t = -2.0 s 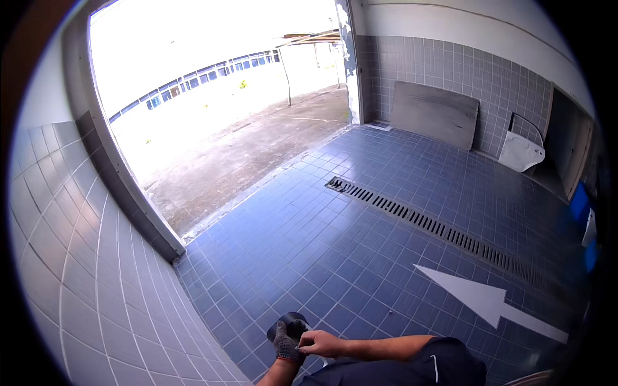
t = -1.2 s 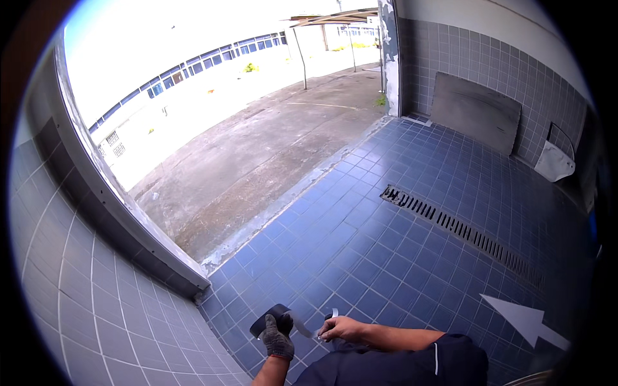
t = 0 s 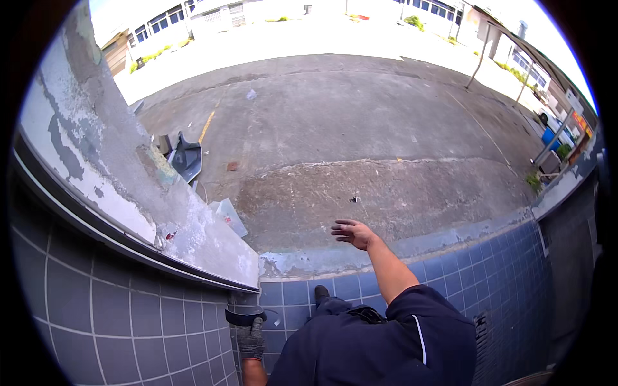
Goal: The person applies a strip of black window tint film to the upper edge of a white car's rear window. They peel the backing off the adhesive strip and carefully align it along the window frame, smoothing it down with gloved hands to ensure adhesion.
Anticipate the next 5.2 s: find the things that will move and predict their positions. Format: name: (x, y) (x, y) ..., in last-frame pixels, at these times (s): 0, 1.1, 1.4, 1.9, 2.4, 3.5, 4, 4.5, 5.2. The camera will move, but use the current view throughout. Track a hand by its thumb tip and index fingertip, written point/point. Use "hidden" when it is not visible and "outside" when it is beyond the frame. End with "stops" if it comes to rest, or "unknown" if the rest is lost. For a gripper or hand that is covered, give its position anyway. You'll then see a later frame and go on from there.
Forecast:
black adhesive film strip: (245, 316) outside outside hidden hidden hidden hidden hidden hidden
left hand: (265, 315)/(263, 310) outside outside unknown
right hand: (367, 239)/(362, 238) outside outside unknown

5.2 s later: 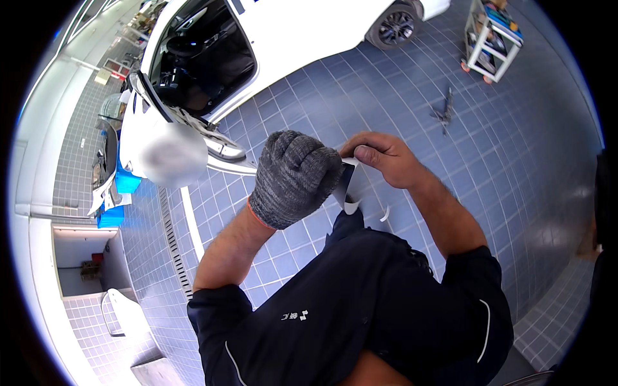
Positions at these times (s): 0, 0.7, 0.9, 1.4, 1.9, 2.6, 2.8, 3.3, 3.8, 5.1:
black adhesive film strip: (345, 183) outside outside outside outside stops
left hand: (333, 170)/(334, 157) outside outside outside outside outside outside outside stops
right hand: (353, 158)/(339, 149) outside outside outside outside stops

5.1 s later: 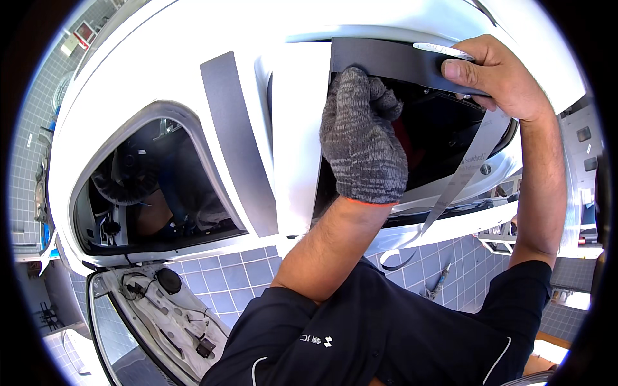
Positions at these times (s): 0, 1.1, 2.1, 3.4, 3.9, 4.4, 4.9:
black adhesive film strip: (406, 64) (399, 59) (395, 57) (421, 72) (450, 102) (470, 116) (448, 90)
white car rear door: (406, 230) (406, 230) (406, 230) (392, 226) (402, 229) (417, 227) (405, 227)
left hand: (347, 76)/(369, 80) (339, 68)/(357, 72) (325, 48)/(354, 60) (421, 97)/(422, 82) (464, 122)/(467, 96) (506, 132)/(494, 98) (520, 153)/(522, 141)
right hand: (444, 71)/(456, 87) (427, 65)/(440, 76) (416, 61)/(441, 77) (438, 53)/(446, 94) (493, 108)/(477, 130) (521, 136)/(503, 145) (501, 126)/(500, 118)

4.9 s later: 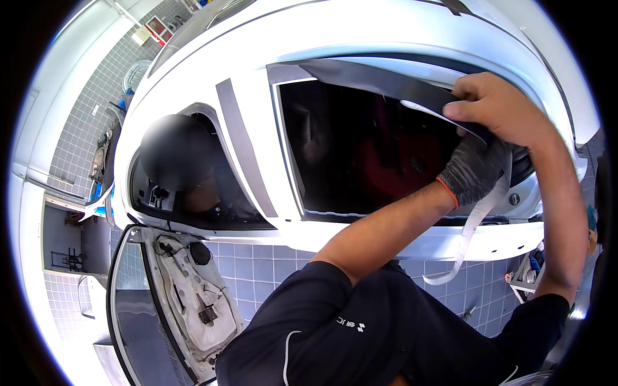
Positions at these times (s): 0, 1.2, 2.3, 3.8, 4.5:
black adhesive film strip: (396, 87) (382, 64) (362, 69) (402, 73) (467, 94)
left hand: (504, 150)/(507, 136) (306, 98)/(285, 55) (394, 120)/(402, 75) (420, 150)/(421, 123) (503, 164)/(505, 154)
right hand: (447, 109)/(463, 107) (502, 92)/(526, 105) (462, 82)/(481, 97) (467, 103)/(490, 111) (555, 152)/(565, 152)

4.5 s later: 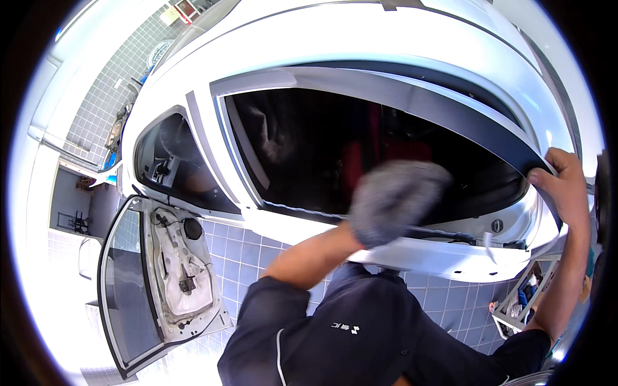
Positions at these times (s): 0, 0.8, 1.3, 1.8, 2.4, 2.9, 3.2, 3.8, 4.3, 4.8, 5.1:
black adhesive film strip: (415, 99) (389, 78) (408, 89) (399, 81) (395, 87) (399, 83) (405, 86) (420, 89) (446, 98) (460, 111) (444, 104)
white car rear door: (386, 251) (386, 251) (386, 251) (386, 251) (386, 251) (386, 251) (386, 251) (386, 251) (393, 245) (407, 246) (407, 246)
left hand: (430, 179)/(436, 169) (421, 128)/(429, 87) (273, 107)/(237, 75) (279, 103)/(240, 73) (330, 115)/(309, 66) (440, 142)/(456, 103) (326, 109)/(307, 61) (405, 145)/(414, 95) (526, 146)/(531, 137) (560, 227)/(559, 225) (540, 257)/(543, 237)
right hand: (530, 176)/(547, 178) (543, 164)/(560, 178) (570, 200)/(583, 222) (571, 162)/(586, 182) (548, 154)/(565, 168) (544, 153)/(560, 165) (543, 155)/(559, 169) (545, 159)/(559, 173) (554, 207)/(567, 210) (540, 169)/(532, 172) (526, 185)/(526, 192)

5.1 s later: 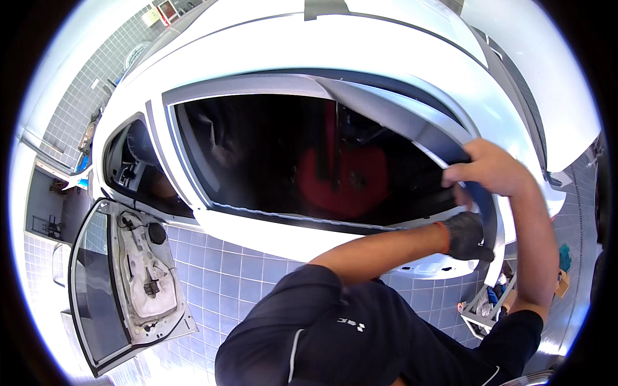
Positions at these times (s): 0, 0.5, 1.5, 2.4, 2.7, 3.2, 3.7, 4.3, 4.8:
black adhesive film strip: (367, 102) (365, 95) (385, 98) (407, 111) (394, 103) (388, 100) (373, 95) (385, 99) (429, 110)
white car rear door: (328, 241) (328, 241) (328, 241) (363, 240) (360, 236) (361, 229) (361, 229) (361, 229) (402, 238)
left hand: (489, 253)/(492, 233) (299, 110)/(279, 65) (291, 108)/(267, 67) (318, 121)/(298, 78) (323, 121)/(301, 75) (365, 126)/(360, 79) (432, 150)/(445, 116) (295, 124)/(285, 96) (501, 173)/(504, 164)
right hand: (451, 173)/(457, 182) (486, 157)/(494, 183) (481, 152)/(488, 177) (488, 171)/(493, 199) (489, 154)/(495, 182) (481, 150)/(489, 176) (476, 144)/(485, 169) (481, 154)/(489, 176) (509, 208)/(511, 220)

